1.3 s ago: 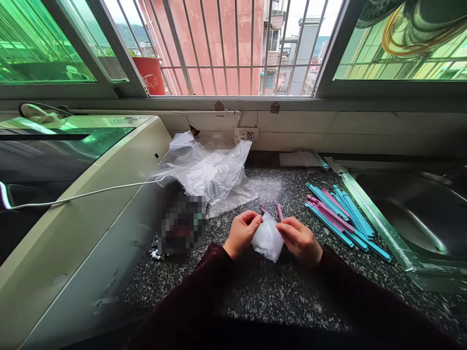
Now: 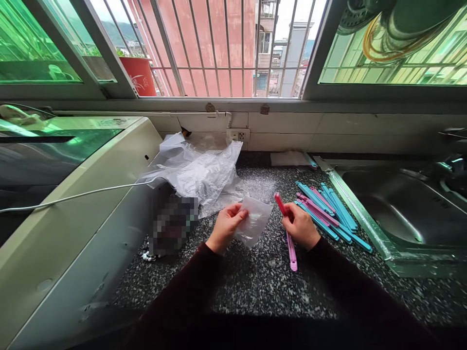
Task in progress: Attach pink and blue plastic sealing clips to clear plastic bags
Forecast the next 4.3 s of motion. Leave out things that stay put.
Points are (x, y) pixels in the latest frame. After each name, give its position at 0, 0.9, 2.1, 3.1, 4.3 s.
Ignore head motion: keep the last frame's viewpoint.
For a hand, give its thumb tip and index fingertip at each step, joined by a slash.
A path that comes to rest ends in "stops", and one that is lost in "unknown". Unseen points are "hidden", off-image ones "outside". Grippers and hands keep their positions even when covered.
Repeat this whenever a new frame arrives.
small folded clear plastic bag: (253, 221) (255, 225) (257, 231) stops
pink sealing clip: (287, 228) (276, 211) (274, 219) (263, 216) (257, 213)
left hand: (250, 210)/(247, 205) (254, 214)/(254, 212) (258, 217)/(259, 217) (258, 218)/(261, 217) (254, 213)/(256, 216)
right hand: (286, 215)/(282, 214) (275, 215)/(281, 213) (273, 223)/(273, 218) (277, 223)/(274, 216) (277, 221)/(269, 215)

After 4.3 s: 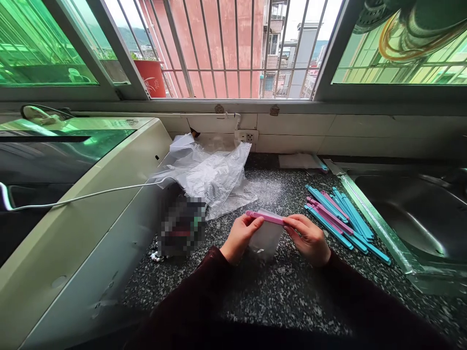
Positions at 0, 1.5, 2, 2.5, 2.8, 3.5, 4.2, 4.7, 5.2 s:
small folded clear plastic bag: (266, 236) (260, 237) (275, 224) (265, 238) (263, 231) (280, 221) (304, 158) stops
pink sealing clip: (267, 218) (267, 224) (280, 207) (267, 222) (261, 214) (285, 204) (316, 155) (318, 159) (320, 164)
left hand: (265, 218)/(265, 220) (261, 214)/(258, 223) (271, 228)/(268, 237) (267, 221)/(265, 224) (257, 212)/(260, 213) (280, 202)/(280, 207) (302, 170)/(296, 157) (295, 180)/(294, 172) (261, 239)/(263, 241)
right hand: (287, 226)/(280, 220) (279, 233)/(282, 237) (295, 217)/(295, 221) (282, 230)/(283, 231) (274, 236)/(277, 242) (298, 211)/(300, 212) (314, 162)/(317, 166) (298, 160)/(301, 162) (233, 188)/(232, 189)

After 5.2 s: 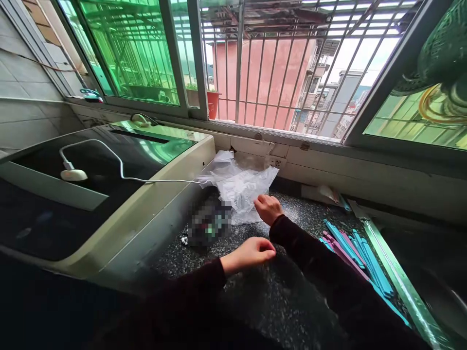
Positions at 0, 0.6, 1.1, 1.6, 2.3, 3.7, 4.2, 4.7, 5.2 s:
large clear plastic bag: (247, 199) (268, 239) (292, 301) (283, 330) (279, 282) (285, 261) (291, 256) (288, 238) (287, 242)
left hand: (275, 253)/(276, 256) (261, 256)/(265, 245) (260, 286)/(264, 288) (241, 303)/(249, 292) (250, 238)/(249, 231) (259, 235)/(258, 240) (267, 219)/(262, 221) (267, 236)/(262, 238) (261, 228)/(256, 222)
right hand: (257, 203)/(256, 204) (297, 259)/(298, 264) outside (320, 294)/(324, 305) (302, 241)/(300, 237) (316, 250)/(318, 254) (325, 256)/(317, 250) (309, 255)/(309, 256) (314, 249)/(317, 257)

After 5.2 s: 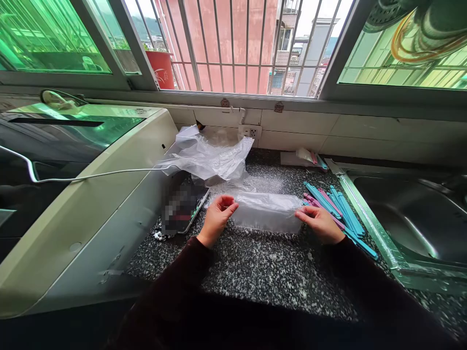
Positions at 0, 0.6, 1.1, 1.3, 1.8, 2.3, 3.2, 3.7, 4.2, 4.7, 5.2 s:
large clear plastic bag: (267, 212) (268, 219) (266, 223) (262, 215) (263, 244) (272, 224) (267, 252) (268, 244) (267, 252) (263, 249) (264, 238)
left hand: (239, 204)/(234, 199) (239, 210)/(241, 211) (243, 203)/(242, 201) (248, 188)/(246, 184) (258, 202)/(255, 192) (265, 211)/(259, 216) (273, 218)/(269, 222) (277, 230)/(271, 234) (275, 231)/(274, 229) (267, 209)/(264, 216) (267, 212)/(264, 218)
right hand: (294, 213)/(298, 219) (294, 214)/(296, 202) (284, 228)/(283, 221) (281, 236)/(284, 240) (265, 232)/(268, 236) (277, 218)/(276, 223) (280, 216)/(284, 221) (288, 209)/(289, 214) (286, 212)/(287, 216) (275, 223)/(278, 229) (293, 216)/(293, 217)

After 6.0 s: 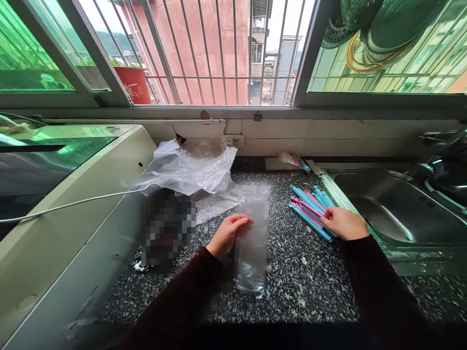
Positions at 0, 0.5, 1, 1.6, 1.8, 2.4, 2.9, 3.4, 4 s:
large clear plastic bag: (252, 245) (253, 255) (252, 259) (247, 254) (250, 252) (246, 261) (245, 261) (248, 260) (248, 258)
pink sealing clip: (311, 211) (266, 222) (261, 226) (262, 227) (260, 224) (260, 230) (259, 228) (257, 226) (257, 225)
left hand: (250, 218)/(253, 222) (255, 222)/(255, 226) (254, 218)/(252, 228) (252, 218)/(250, 225) (257, 225)/(255, 225) (249, 215)/(247, 230) (245, 213)/(245, 230) (242, 210)/(249, 226) (242, 210)/(246, 228)
right hand: (320, 216)/(327, 221) (277, 225)/(278, 228) (271, 228)/(272, 230) (269, 232)/(269, 227) (271, 230)/(271, 230) (271, 233)/(271, 234) (271, 233)/(268, 233) (272, 232)/(267, 229) (273, 230)/(266, 226)

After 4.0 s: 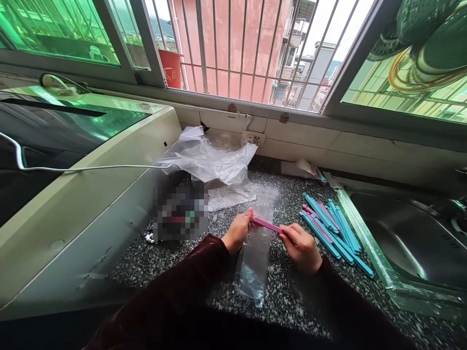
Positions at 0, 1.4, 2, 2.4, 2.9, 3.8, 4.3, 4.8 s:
large clear plastic bag: (255, 255) (253, 247) (259, 244) (254, 243) (255, 256) (254, 259) (253, 262) (254, 254)
pink sealing clip: (267, 225) (289, 227) (291, 228) (302, 221) (289, 225) (286, 231) stops
left hand: (256, 207)/(256, 225) (251, 201)/(254, 221) (264, 218)/(262, 218) (262, 218)/(263, 216) (270, 224)/(267, 229) (267, 221)/(264, 225) (267, 221)/(265, 225) (265, 219)/(266, 221)
right hand: (282, 233)/(276, 228) (286, 230)/(285, 224) (290, 230)/(288, 226) (299, 224)/(300, 220) (288, 228)/(288, 225) (285, 235)/(283, 224) (284, 237)/(278, 228) (285, 235)/(279, 226)

